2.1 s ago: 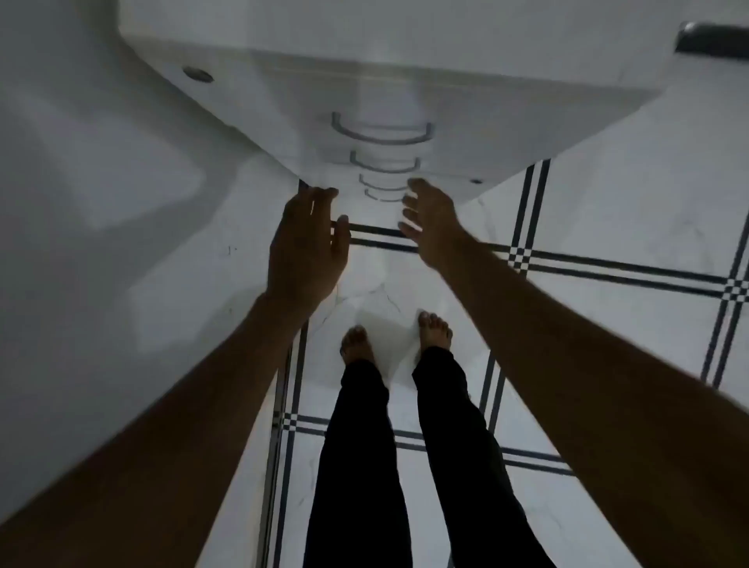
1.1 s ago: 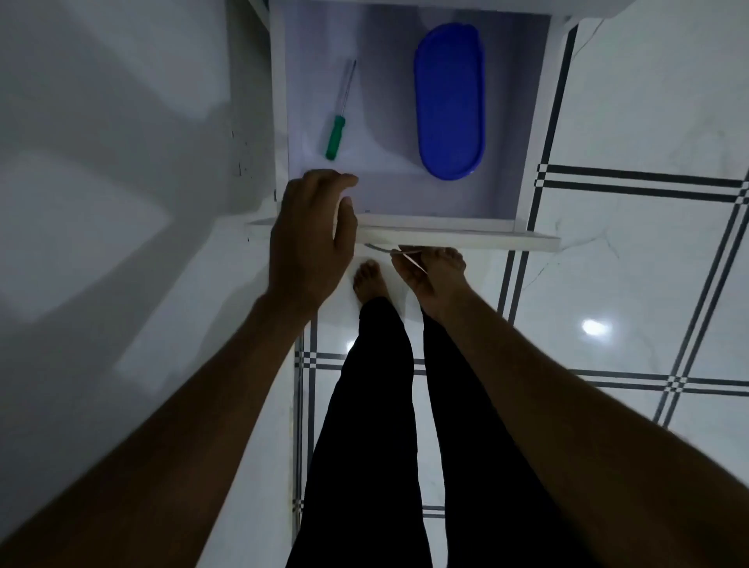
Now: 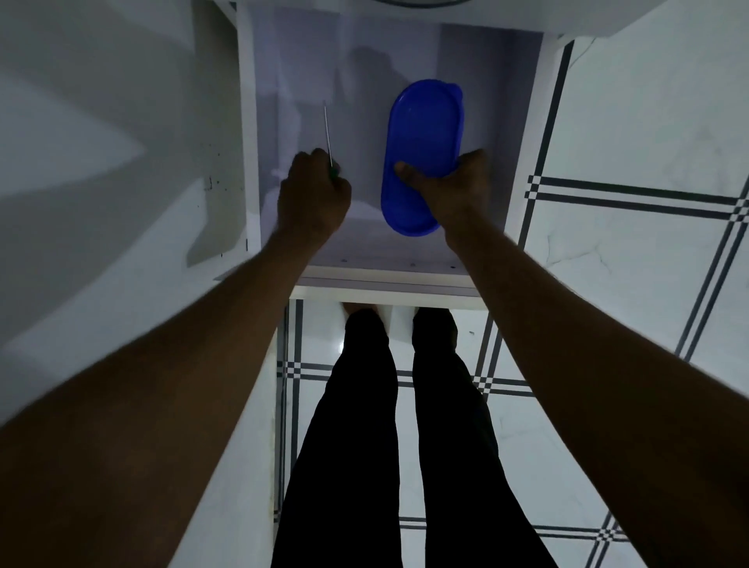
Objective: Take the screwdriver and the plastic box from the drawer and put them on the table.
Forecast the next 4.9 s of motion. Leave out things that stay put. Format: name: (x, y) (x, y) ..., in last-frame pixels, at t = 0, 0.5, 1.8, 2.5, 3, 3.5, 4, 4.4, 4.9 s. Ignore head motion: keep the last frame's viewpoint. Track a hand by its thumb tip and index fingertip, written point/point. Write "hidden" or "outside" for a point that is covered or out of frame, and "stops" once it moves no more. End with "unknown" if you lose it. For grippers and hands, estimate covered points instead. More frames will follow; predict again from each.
white drawer with metal handle: (390, 170) (390, 170) (394, 67) (403, 42) (403, 42) hidden hidden hidden hidden
green-handled screwdriver: (331, 162) (219, 269) (262, 152) (311, 154) hidden hidden hidden hidden outside
plastic box with blue lid: (423, 157) (375, 394) (392, 193) (461, 196) hidden hidden hidden hidden outside
left hand: (338, 173)/(330, 164) (272, 233)/(271, 218) (293, 165)/(290, 151) (332, 174)/(324, 146) unknown
right hand: (395, 165)/(443, 160) (391, 364)/(405, 290) (392, 216)/(458, 102) (444, 217)/(511, 117) unknown

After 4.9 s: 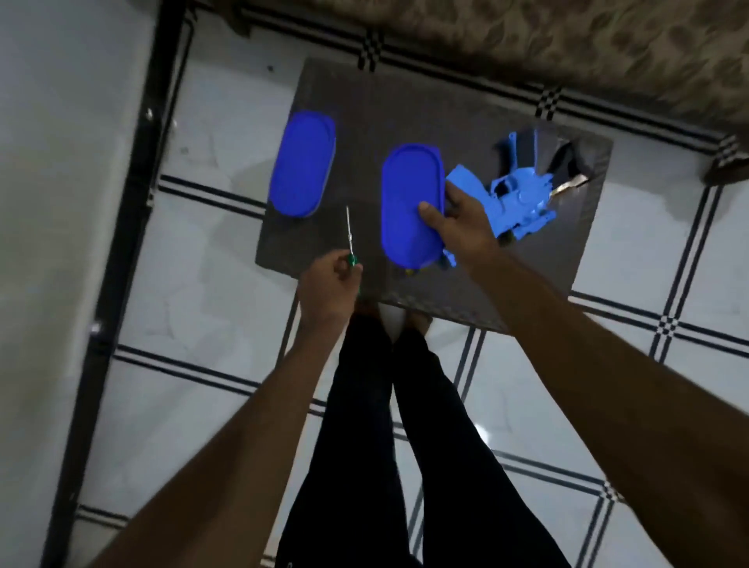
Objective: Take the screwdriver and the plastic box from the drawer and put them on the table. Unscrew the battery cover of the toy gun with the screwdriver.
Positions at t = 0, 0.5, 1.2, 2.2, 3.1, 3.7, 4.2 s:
green-handled screwdriver: (351, 255) (353, 233) (357, 224) stops
plastic box with blue lid: (413, 206) (403, 179) (405, 185) stops
left hand: (359, 266)/(354, 260) (362, 242)/(351, 232) (425, 229)/(418, 219) (580, 255)/(548, 250) (719, 241)/(672, 270) (510, 213)/(502, 231) (478, 248)/(473, 262)
right hand: (417, 207)/(426, 195) (408, 182)/(417, 172) (597, 171)/(588, 146) (695, 45)/(635, 29) (579, 59)/(494, 79) (409, 200)/(384, 233) (428, 235)/(405, 258)

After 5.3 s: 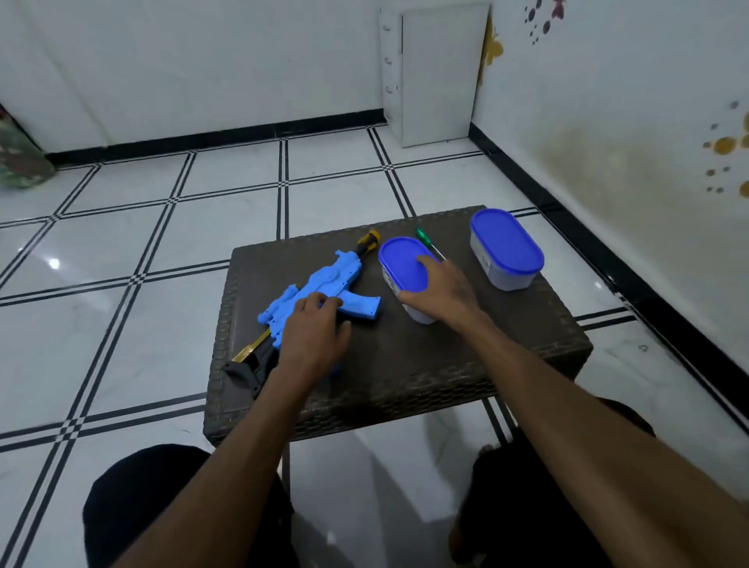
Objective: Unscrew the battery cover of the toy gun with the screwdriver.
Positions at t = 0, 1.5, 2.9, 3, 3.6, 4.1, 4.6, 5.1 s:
green-handled screwdriver: (429, 244) (429, 244) hidden hidden (349, 263) (336, 303) (340, 310) (327, 311)
plastic box with blue lid: (411, 275) (498, 299) stops
plastic box with blue lid: (506, 247) (475, 225) stops
left hand: (347, 321)/(338, 301) (326, 310)/(316, 291) (307, 268)/(295, 257) (318, 265)/(307, 251) (299, 321)/(282, 304) (316, 344)/(286, 310) (331, 336)/(292, 302) (328, 335)/(293, 304)
right hand: (399, 292)/(421, 259) (464, 232)/(477, 217) (411, 238)/(414, 224) (413, 236)/(412, 220) (347, 256)/(348, 234) (334, 294)/(334, 262) (337, 303)/(335, 269) (316, 312)/(312, 291)

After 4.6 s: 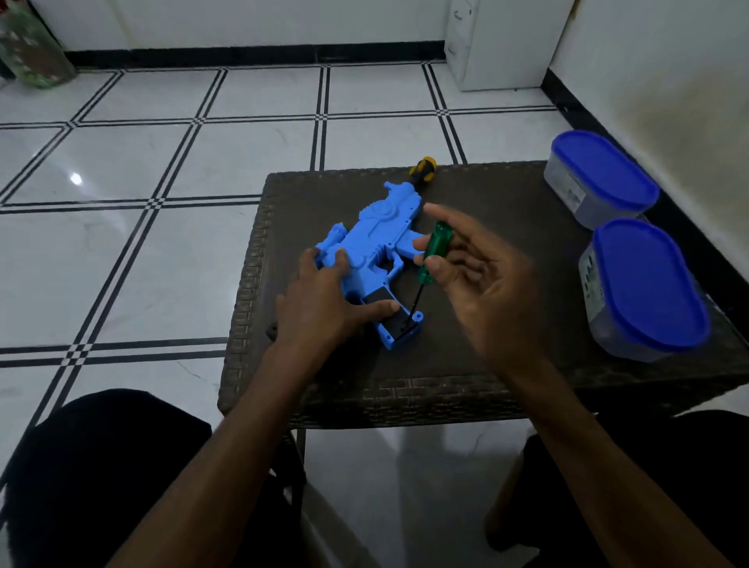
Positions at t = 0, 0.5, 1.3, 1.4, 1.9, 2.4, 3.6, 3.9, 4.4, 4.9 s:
green-handled screwdriver: (426, 272) (411, 270) (418, 282) (413, 279) (410, 276) (413, 272) (410, 269) (416, 274) (407, 279) (420, 279)
right hand: (426, 260)/(432, 208) (399, 269)/(395, 237) (400, 271)/(397, 250) (404, 269)/(394, 237) (405, 266)/(390, 229) (405, 261)/(392, 228) (393, 263)/(383, 241) (408, 264)/(400, 238) (412, 265)/(387, 239) (418, 263)/(401, 237)

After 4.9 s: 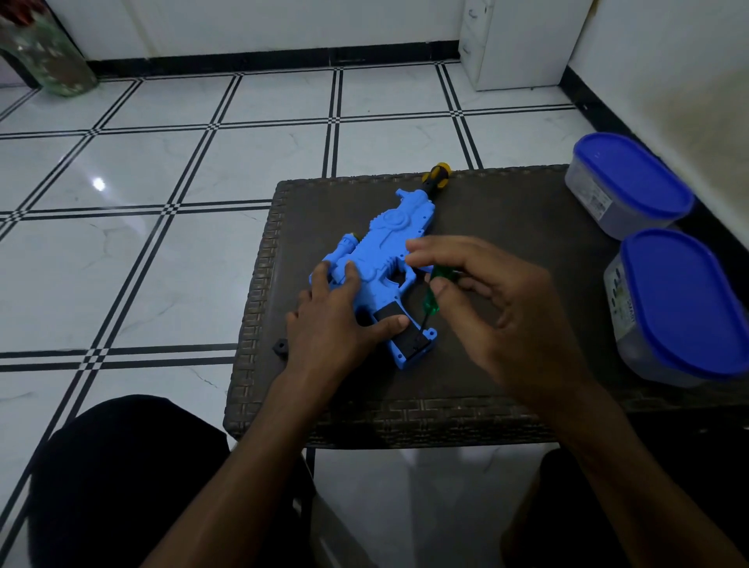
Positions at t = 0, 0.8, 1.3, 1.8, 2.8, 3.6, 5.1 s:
left hand: (404, 317)/(353, 260) (404, 318)/(353, 261) (406, 318)/(352, 260) (405, 318)/(352, 260) (403, 335)/(371, 278) (406, 341)/(377, 282) (408, 339)/(376, 280)
right hand: (431, 282)/(413, 254) (431, 287)/(414, 255) (429, 290)/(412, 259) (422, 289)/(421, 237) (408, 306)/(415, 279) (418, 302)/(406, 271) (428, 291)/(411, 255)

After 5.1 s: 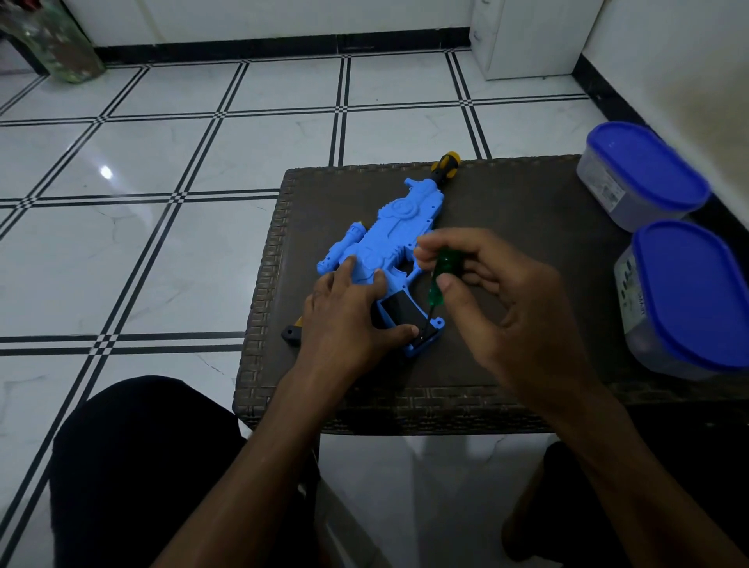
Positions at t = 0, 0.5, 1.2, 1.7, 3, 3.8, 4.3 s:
right hand: (437, 279)/(422, 243) (428, 287)/(418, 244) (437, 279)/(435, 237) (426, 297)/(411, 267) (441, 291)/(412, 264) (440, 293)/(412, 262) (429, 288)/(418, 257)

